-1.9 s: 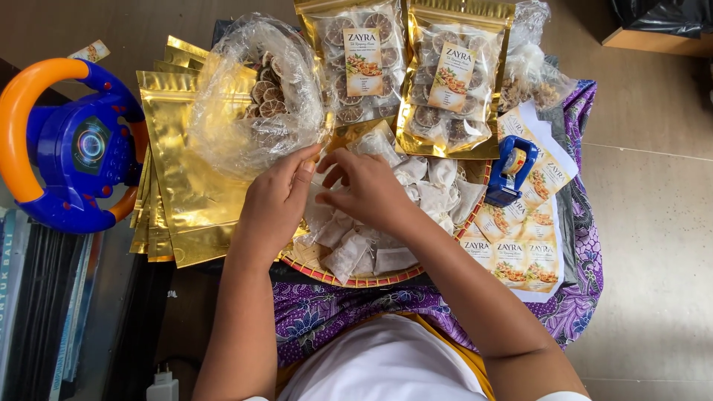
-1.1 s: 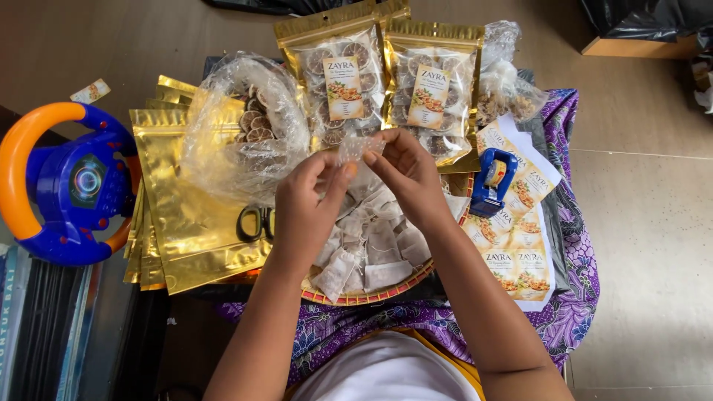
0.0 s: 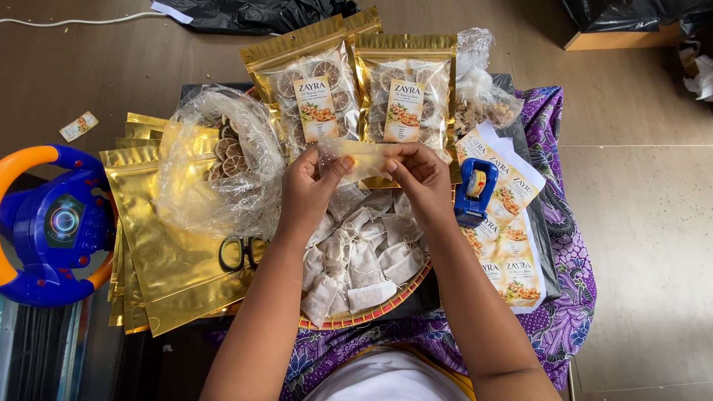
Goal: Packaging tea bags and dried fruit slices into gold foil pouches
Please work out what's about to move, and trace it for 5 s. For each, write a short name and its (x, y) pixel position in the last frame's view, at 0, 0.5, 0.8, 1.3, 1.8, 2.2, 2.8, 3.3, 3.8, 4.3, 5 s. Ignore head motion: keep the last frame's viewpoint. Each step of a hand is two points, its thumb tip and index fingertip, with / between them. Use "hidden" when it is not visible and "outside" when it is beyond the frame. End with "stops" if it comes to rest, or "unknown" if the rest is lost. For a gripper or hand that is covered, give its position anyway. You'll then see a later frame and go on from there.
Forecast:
small clear dotted plastic sachet: (356, 158) (363, 160) (366, 161) (369, 163) (340, 142) (340, 142) (345, 145) (339, 142) (357, 152) (371, 159) (371, 161)
left hand: (354, 154)/(346, 161) (358, 164)/(349, 163) (360, 162)/(350, 158) (360, 164)/(353, 160) (330, 149)/(328, 147) (335, 151)/(332, 148) (337, 152)/(336, 150) (328, 150)/(329, 149) (344, 155)/(343, 156) (356, 159)/(353, 160) (366, 162)/(360, 162)
right hand: (382, 161)/(385, 151) (371, 171)/(372, 162) (379, 165)/(376, 166) (381, 164)/(379, 173) (374, 168)/(374, 154) (374, 204)/(366, 204) (387, 211)/(378, 201) (400, 173)/(393, 156) (417, 144)/(406, 142) (379, 176)/(396, 153) (388, 167)/(394, 152)

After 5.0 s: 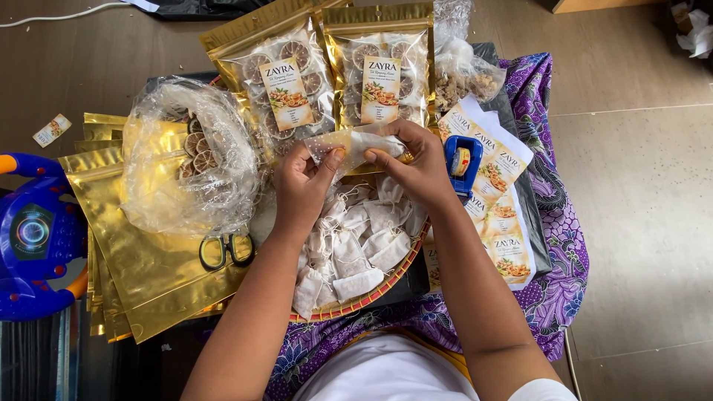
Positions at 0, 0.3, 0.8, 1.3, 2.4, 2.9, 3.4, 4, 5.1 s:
white tea bag: (375, 146) (373, 147) (372, 145) (364, 145) (352, 158) (353, 154) (351, 160) (355, 170) (351, 168)
left hand: (342, 149)/(336, 148) (340, 150)/(337, 149) (348, 161)/(342, 150) (344, 157)/(339, 128) (362, 170)/(349, 151) (354, 163)/(345, 144) (355, 163)/(348, 149) (354, 162)/(348, 151) (343, 153)/(339, 154)
right hand: (365, 152)/(371, 136) (368, 154)/(380, 138) (366, 157)/(383, 135) (371, 149)/(396, 130) (371, 148)/(378, 150) (358, 154)/(369, 143) (363, 148)/(376, 152) (363, 150)/(362, 150) (364, 152)/(383, 154)

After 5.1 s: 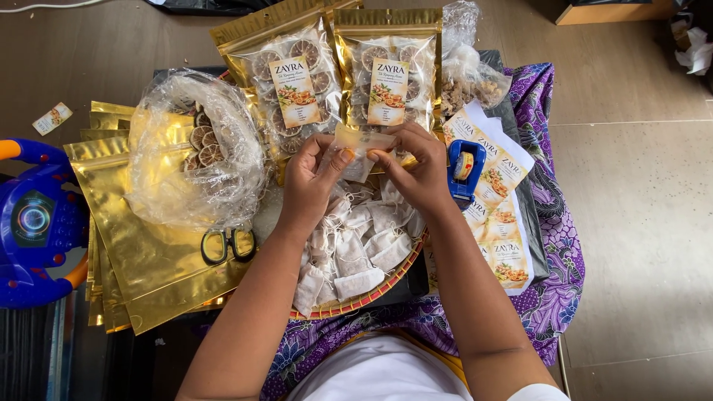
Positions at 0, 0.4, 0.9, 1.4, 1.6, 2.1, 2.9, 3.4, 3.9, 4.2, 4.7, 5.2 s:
small clear dotted plastic sachet: (358, 151) (355, 146) (353, 146) (354, 150) (356, 151) (358, 160) (356, 155) (357, 148) (344, 145) (358, 154) stops
white tea bag: (356, 166) (356, 161) (354, 160) (355, 158) (356, 153) (358, 162) (356, 155) (357, 148) (346, 144) (358, 152) stops
left hand: (349, 151)/(345, 152) (343, 146)/(341, 150) (337, 146)/(328, 124) (336, 145)/(338, 127) (339, 144)/(339, 137) (339, 151)/(338, 147) (359, 156)/(342, 122) (352, 151)/(326, 139) (338, 145)/(347, 146) (355, 156)/(353, 148) stops
right hand: (370, 151)/(388, 154) (370, 147)/(382, 124) (369, 143)/(376, 129) (370, 141)/(373, 131) (372, 140)/(374, 135) (375, 143)/(376, 141) (363, 155)/(367, 141) (363, 158)/(371, 143) (361, 172)/(352, 156) (369, 153)/(393, 139) (376, 158)/(385, 148) (472, 189)/(479, 195)

